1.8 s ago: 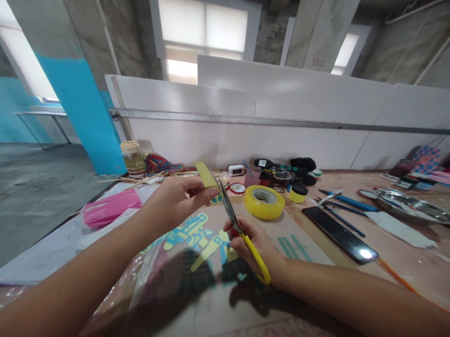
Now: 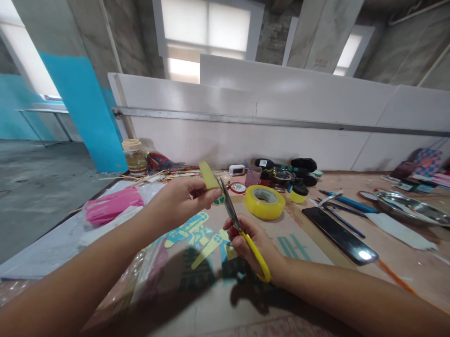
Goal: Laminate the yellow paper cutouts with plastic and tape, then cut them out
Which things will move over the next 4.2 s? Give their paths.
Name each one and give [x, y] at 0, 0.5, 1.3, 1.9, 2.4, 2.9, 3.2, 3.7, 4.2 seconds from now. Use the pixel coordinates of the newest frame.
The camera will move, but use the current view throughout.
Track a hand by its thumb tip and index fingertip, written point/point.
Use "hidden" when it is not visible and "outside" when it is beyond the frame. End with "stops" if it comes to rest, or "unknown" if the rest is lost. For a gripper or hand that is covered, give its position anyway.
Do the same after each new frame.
yellow paper strip cutout with blue clover: [210, 179] [216, 179] [218, 181] [218, 182] [219, 184] [220, 187] stops
left hand: [220, 192]/[208, 207] [222, 189]/[209, 207] [224, 191]/[210, 211] [223, 192]/[210, 211] [221, 193]/[211, 210] [223, 195]/[215, 212] [224, 195]/[215, 213] [223, 195]/[215, 214] [221, 197]/[209, 213]

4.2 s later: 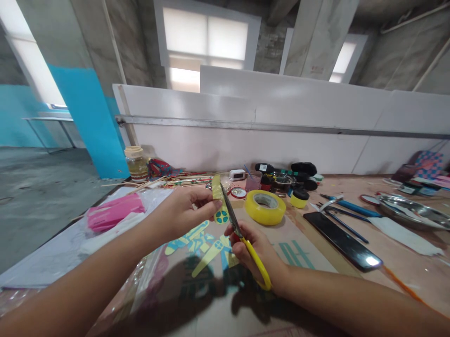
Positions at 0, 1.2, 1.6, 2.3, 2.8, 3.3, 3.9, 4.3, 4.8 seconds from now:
yellow paper strip cutout with blue clover: [218, 195] [214, 206] [222, 206] [226, 208] [224, 208] [222, 214] [226, 219] [229, 221] [229, 222]
left hand: [221, 203]/[209, 220] [216, 198]/[202, 216] [220, 197]/[211, 217] [225, 200]/[217, 221] [222, 199]/[216, 219] [216, 191]/[210, 208] [219, 195]/[213, 212] [221, 199]/[215, 216] [221, 198]/[215, 216]

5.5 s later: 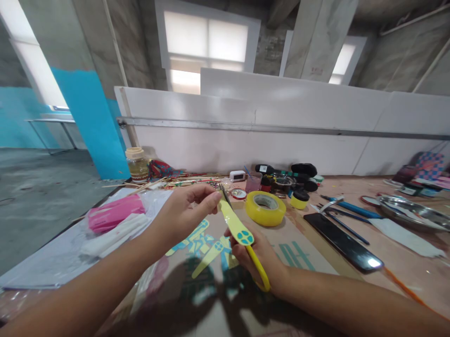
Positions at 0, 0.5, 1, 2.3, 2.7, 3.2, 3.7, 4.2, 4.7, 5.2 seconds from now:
yellow paper strip cutout with blue clover: [234, 223] [224, 235] [214, 233] [201, 230] [201, 232] [204, 236] [206, 235] [207, 235] [202, 235] hidden
left hand: [220, 196]/[218, 207] [222, 202]/[215, 216] [223, 200]/[219, 210] [224, 199]/[219, 213] [227, 200]/[218, 216] [225, 205]/[219, 221] [226, 204]/[219, 221] [226, 205]/[219, 223] [226, 205]/[220, 221] [222, 202]/[210, 218]
right hand: [228, 248]/[225, 239] [231, 250]/[223, 237] [230, 250]/[225, 239] [235, 238]/[229, 231] [232, 245]/[227, 235] stops

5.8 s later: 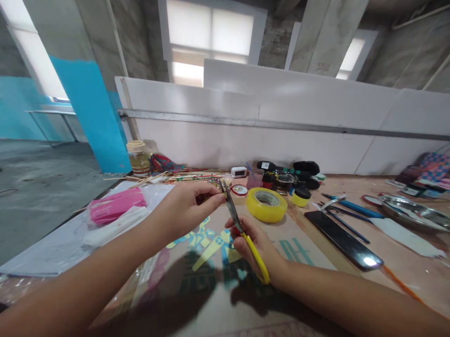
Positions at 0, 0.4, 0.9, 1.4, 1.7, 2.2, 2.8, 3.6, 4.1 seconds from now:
scissors with yellow and red handles: [240, 230] [241, 231] [241, 231] [239, 232] [238, 230] [237, 225] [229, 236] [216, 249] [215, 249]
left hand: [224, 196]/[216, 210] [224, 197]/[215, 212] [223, 198]/[214, 212] [219, 199]/[209, 212] [218, 198]/[204, 212] [216, 238]/[224, 222] [218, 206]/[214, 213] [194, 182]/[192, 181] [193, 187]/[189, 184]
right hand: [233, 239]/[227, 230] [233, 240]/[227, 230] [232, 240]/[227, 232] [225, 243]/[225, 233] [225, 240]/[226, 231] [223, 235]/[225, 225] [215, 246]/[219, 232] [212, 266]/[212, 245] [213, 266]/[212, 244]

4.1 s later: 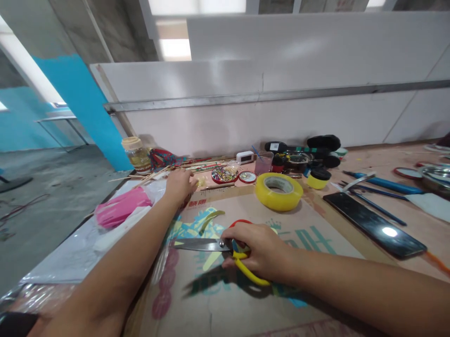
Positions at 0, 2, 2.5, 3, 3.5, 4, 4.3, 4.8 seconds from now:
scissors with yellow and red handles: [225, 245] [243, 209] stops
roll of yellowish packing tape: [279, 192] [279, 192] [279, 192] [278, 188] [277, 189] [276, 187] [276, 185] [272, 246]
yellow paper strip cutout with blue clover: [209, 218] [218, 212] [219, 224] [222, 236] [226, 251] [230, 270] [230, 260] hidden
left hand: [197, 180]/[192, 176] [210, 214]/[213, 215] [214, 215]/[216, 221] [228, 232]/[226, 236] [234, 259]/[232, 261] [238, 260]/[237, 249] [238, 265]/[236, 229] [238, 266]/[238, 236]

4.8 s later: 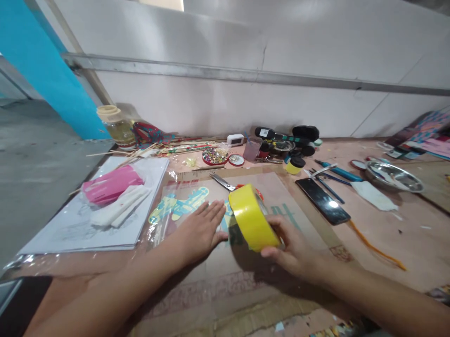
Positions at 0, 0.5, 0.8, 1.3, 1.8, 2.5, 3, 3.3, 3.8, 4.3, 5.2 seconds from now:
roll of yellowish packing tape: [255, 219] [281, 204] [282, 205] [277, 201] [273, 203] [270, 206] [270, 207] [270, 208] [268, 209] [268, 209] [253, 232]
left hand: [227, 233]/[226, 211] [223, 242]/[230, 217] [219, 219]/[219, 200] [236, 218]/[242, 216] [238, 209]/[237, 210] [238, 210]/[239, 214] [239, 192]/[240, 200] [238, 194]/[228, 197] [189, 155]/[187, 161] [196, 149]/[194, 146] [230, 197]/[231, 203]
right hand: [263, 250]/[258, 226] [281, 237]/[281, 216] [288, 227]/[286, 211] [278, 213]/[277, 203] [272, 220]/[272, 206] [270, 224]/[270, 210] [271, 225]/[270, 211] [268, 228]/[269, 213] [266, 229]/[266, 214] [267, 234]/[267, 217] [263, 281]/[254, 241]

